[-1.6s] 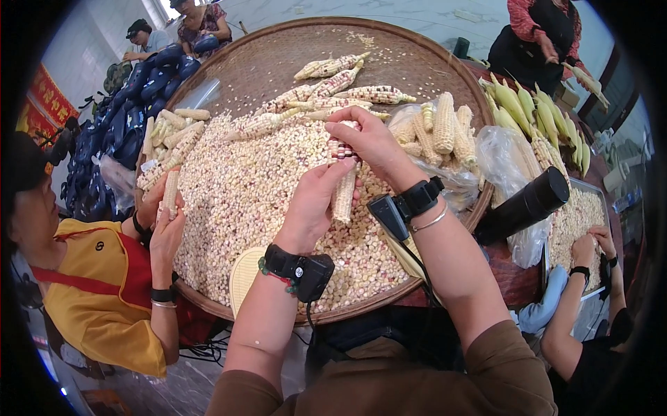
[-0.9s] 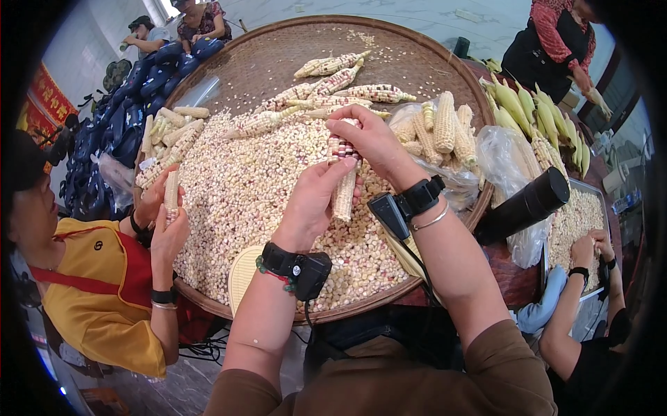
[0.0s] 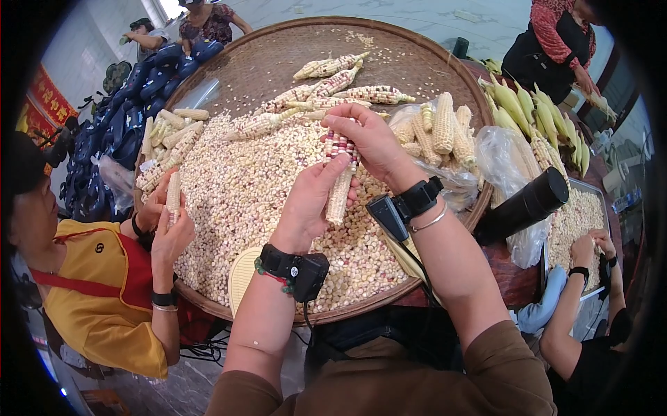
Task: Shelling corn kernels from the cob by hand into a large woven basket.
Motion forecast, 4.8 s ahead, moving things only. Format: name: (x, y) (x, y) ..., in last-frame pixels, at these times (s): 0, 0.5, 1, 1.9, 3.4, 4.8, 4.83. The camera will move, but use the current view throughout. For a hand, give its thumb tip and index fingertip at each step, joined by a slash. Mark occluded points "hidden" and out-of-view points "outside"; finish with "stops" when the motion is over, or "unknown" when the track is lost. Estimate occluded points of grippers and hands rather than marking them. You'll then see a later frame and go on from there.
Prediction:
left hand: (341, 156)/(352, 166) (343, 159)/(354, 166) (337, 154)/(352, 166) (340, 157)/(356, 162) (335, 161)/(345, 161) (327, 151)/(347, 163) (325, 150)/(347, 162)
right hand: (330, 121)/(330, 117) (336, 114)/(333, 111) (331, 120)/(331, 117) (337, 114)/(336, 111) (341, 114)/(339, 110) (345, 109)/(340, 107) (345, 109)/(341, 107)

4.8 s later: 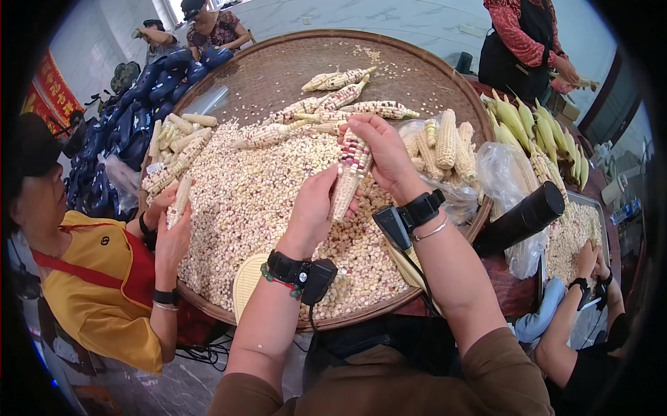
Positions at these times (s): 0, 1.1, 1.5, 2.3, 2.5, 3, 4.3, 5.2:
left hand: (332, 162)/(353, 174) (344, 162)/(357, 177) (352, 170)/(359, 181) (342, 161)/(354, 175) (353, 170)/(356, 184) stops
right hand: (353, 124)/(349, 121) (347, 128)/(346, 128) (348, 128)/(346, 128) (343, 131)/(344, 128) (341, 133)/(341, 128) (346, 130)/(345, 127) (340, 137)/(340, 132) (343, 130)/(344, 129)

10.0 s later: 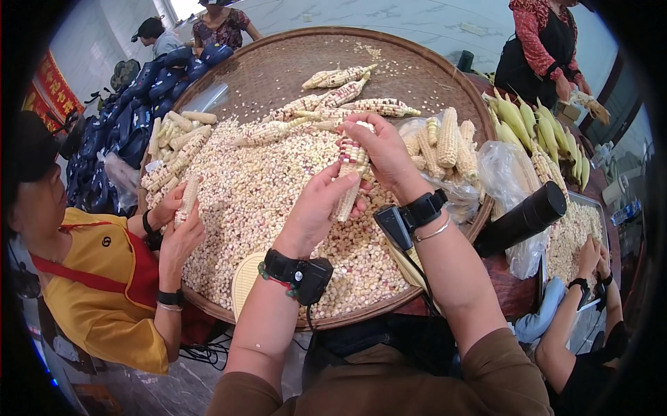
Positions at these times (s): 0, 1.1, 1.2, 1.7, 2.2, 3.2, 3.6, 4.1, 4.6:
left hand: (346, 164)/(360, 171) (355, 172)/(355, 178) (355, 171)/(356, 178) (351, 169)/(359, 173) (354, 173)/(358, 179) (356, 176)/(359, 181) (350, 169)/(359, 176) (342, 168)/(356, 171) (345, 167)/(356, 172)
right hand: (345, 126)/(345, 124) (336, 139)/(338, 135) (338, 136)/(339, 132) (341, 134)/(341, 128) (339, 134)/(339, 128) (337, 136)/(339, 132) (338, 135)/(339, 131) (344, 127)/(343, 124) (341, 132)/(340, 129)

